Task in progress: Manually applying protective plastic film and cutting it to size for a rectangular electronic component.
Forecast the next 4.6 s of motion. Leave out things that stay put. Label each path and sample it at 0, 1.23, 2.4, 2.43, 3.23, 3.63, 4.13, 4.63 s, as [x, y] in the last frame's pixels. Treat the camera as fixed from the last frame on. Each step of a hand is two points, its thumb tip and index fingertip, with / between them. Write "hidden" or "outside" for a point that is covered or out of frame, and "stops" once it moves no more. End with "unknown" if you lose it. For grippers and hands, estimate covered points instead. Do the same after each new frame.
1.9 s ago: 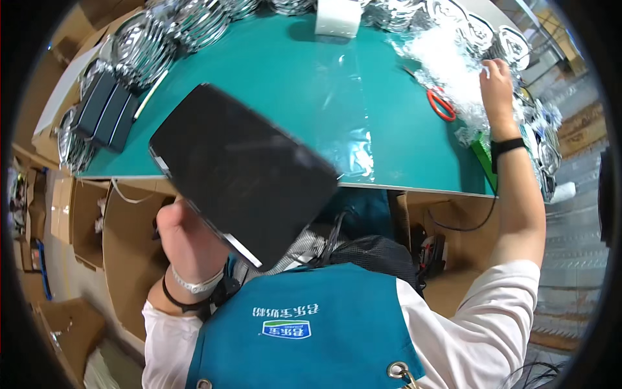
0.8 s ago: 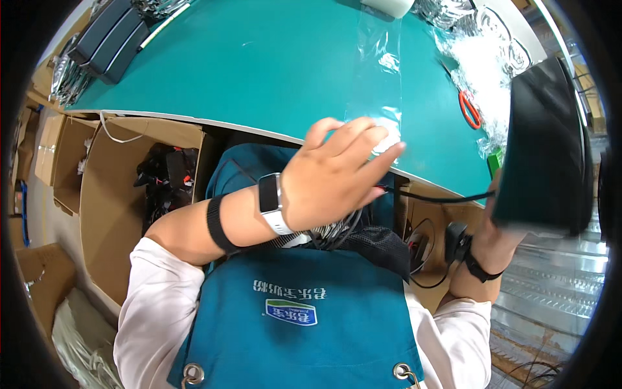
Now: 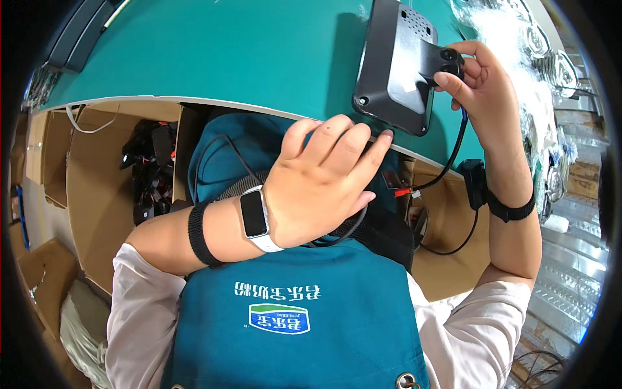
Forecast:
black rectangular display with cable: [397, 66] [388, 67] [409, 63] [409, 63] [379, 75] [375, 74] [366, 77] [366, 77]
red-handled scissors: [482, 74] [482, 74] [482, 74] [482, 74] [482, 72] [502, 70] [552, 60] [556, 83]
crumpled clear film scrap: hidden hidden hidden hidden hidden [504, 56] [516, 40] [515, 67]
left hand: [357, 196]/[390, 142] [357, 197]/[391, 145] [369, 161]/[417, 78] [378, 137]/[417, 59] [390, 98]/[409, 55] [392, 95]/[415, 51] [496, 25]/[496, 8] [517, 65]/[503, 65]
right hand: [431, 74]/[444, 56] [422, 70]/[433, 49] [497, 89]/[499, 88] [494, 93]/[496, 92] [485, 83]/[488, 81] [502, 71]/[504, 55] [538, 69]/[518, 47] [543, 83]/[525, 69]

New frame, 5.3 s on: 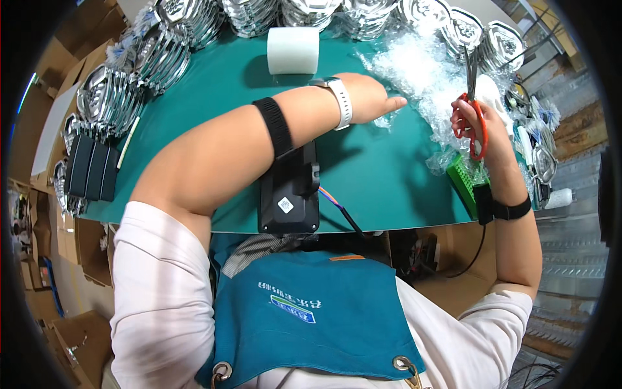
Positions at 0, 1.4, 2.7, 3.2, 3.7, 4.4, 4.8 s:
black rectangular display with cable: [290, 189] [291, 186] [295, 189] [246, 192] [267, 258] [352, 262] [373, 251]
red-handled scissors: [471, 109] [361, 136] [295, 123] [360, 128] [333, 208] stops
smooth clear film sheet: hidden hidden hidden [261, 184] [263, 253] [353, 268] [365, 276]
crumpled clear film scrap: [387, 119] [370, 103] stops
left hand: [398, 109]/[369, 103] [303, 197]/[304, 160] [311, 205]/[315, 169] [266, 261]/[240, 225] [266, 320]/[258, 296] [285, 258]/[293, 257] [333, 370]/[347, 330]
right hand: [458, 99]/[455, 106] [354, 133]/[377, 158] [298, 137]/[320, 141] [372, 145]/[379, 127] [301, 290]/[278, 253] [306, 284]/[303, 268] [340, 261]/[326, 245]

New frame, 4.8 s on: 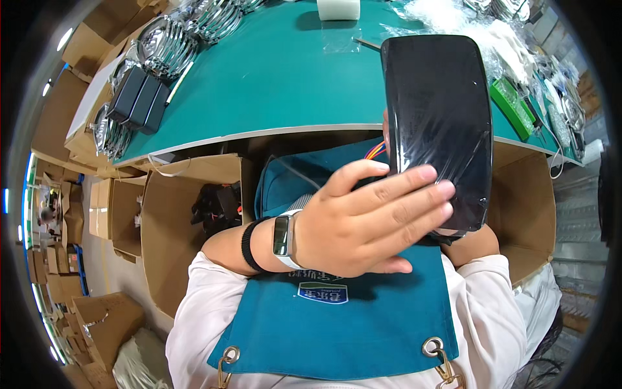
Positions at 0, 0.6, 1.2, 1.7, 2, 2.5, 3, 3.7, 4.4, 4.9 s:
black rectangular display with cable: [437, 134] [427, 172] [395, 189] [384, 138] [429, 147] [404, 171] [407, 156] [389, 185] [378, 150] [388, 154]
smooth clear film sheet: [437, 134] [426, 173] [395, 190] [383, 138] [428, 144] [405, 172] [394, 97] [388, 186] [376, 145] [390, 154]
left hand: [418, 271]/[429, 204] [414, 176]/[371, 49] [392, 113]/[376, 104] [445, 227]/[469, 175] [428, 238]/[458, 187] [395, 139]/[391, 48] [438, 225]/[470, 132] [393, 145]/[349, 109] [415, 260]/[436, 169] [418, 246]/[423, 135]
right hand: [407, 139]/[388, 138] [392, 140]/[371, 139] [400, 164]/[379, 162] [372, 169]/[352, 169] [385, 134]/[365, 136] [386, 159]/[364, 159] [410, 165]/[386, 165] [398, 169]/[375, 171] [404, 169]/[382, 169] [420, 168]/[402, 167]

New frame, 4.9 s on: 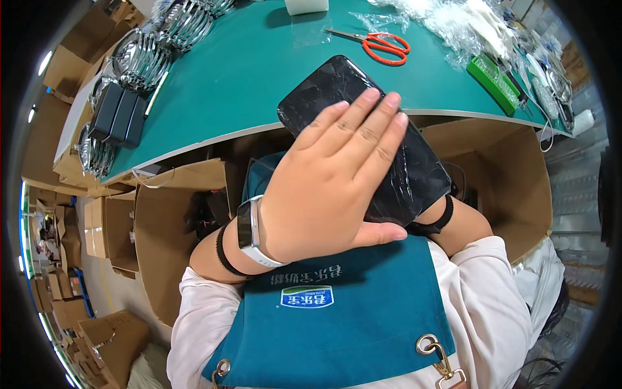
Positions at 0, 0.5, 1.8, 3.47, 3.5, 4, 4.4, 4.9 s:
black rectangular display with cable: [366, 141] [366, 134] [470, 225] hidden hidden hidden hidden hidden
roll of clear protective film: [307, 6] [307, 6] [307, 6] [307, 6] [307, 6] outside outside outside
left hand: [405, 233]/[397, 117] [418, 220]/[433, 198] [295, 15]/[280, 11] [302, 25]/[304, 30] [299, 22]/[302, 27] [296, 20]/[301, 22] [293, 10]/[294, 15] outside/[283, 5]
right hand: [402, 152]/[382, 153] [359, 117]/[339, 117] [483, 229]/[482, 230] [334, 11]/[338, 22] [335, 9]/[340, 21] [327, 15]/[328, 21] [331, 4]/[333, 12] outside

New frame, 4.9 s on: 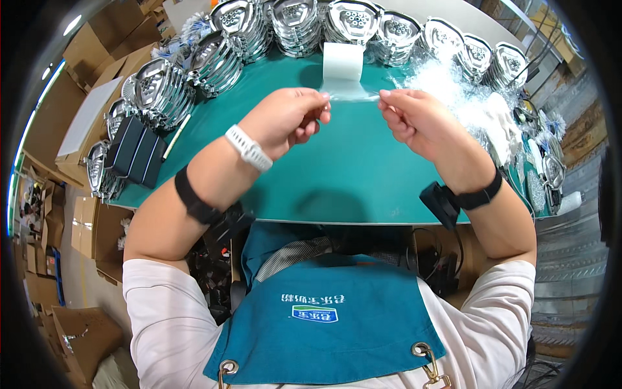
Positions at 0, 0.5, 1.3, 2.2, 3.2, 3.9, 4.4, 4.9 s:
black rectangular display with cable: hidden hidden hidden hidden hidden hidden [165, 276] [200, 264]
roll of clear protective film: [343, 61] [341, 86] [339, 70] [348, 66] [343, 69] stops
left hand: [325, 96]/[326, 110] [325, 209]/[325, 220] [343, 255]/[353, 216] [263, 257]/[262, 240] [260, 258]/[263, 255] [213, 247]/[216, 248] [157, 270]/[161, 278] [210, 360]/[207, 345]
right hand: [381, 94]/[382, 108] [370, 211]/[369, 221] [351, 89]/[338, 45] [371, 74]/[359, 44] [296, 276]/[310, 259] [275, 267]/[289, 253] [247, 286]/[231, 252] [233, 254]/[229, 222]

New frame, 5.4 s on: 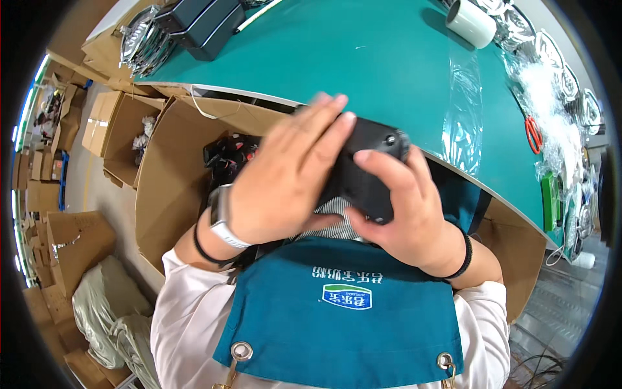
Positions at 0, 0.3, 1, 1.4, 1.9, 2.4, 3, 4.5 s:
black rectangular display with cable: [350, 165] [368, 180] [381, 216] [386, 212] [384, 205] [353, 151] [295, 92] [574, 181]
wrinkled clear film sheet: hidden [377, 183] [381, 216] [385, 212] [393, 203] [388, 212] [563, 128] hidden
left hand: [327, 209]/[357, 116] [342, 251]/[380, 137] [349, 209]/[407, 185] [348, 211]/[411, 195] [356, 215]/[396, 175] [331, 131]/[372, 117] [243, 70]/[311, 35] [558, 157]/[555, 155]
right hand: [356, 206]/[361, 150] [405, 269]/[445, 137] [436, 183]/[431, 171] [438, 179]/[440, 173] [432, 199]/[438, 192] [431, 257]/[434, 254] [559, 126]/[563, 125] [561, 228]/[555, 144]

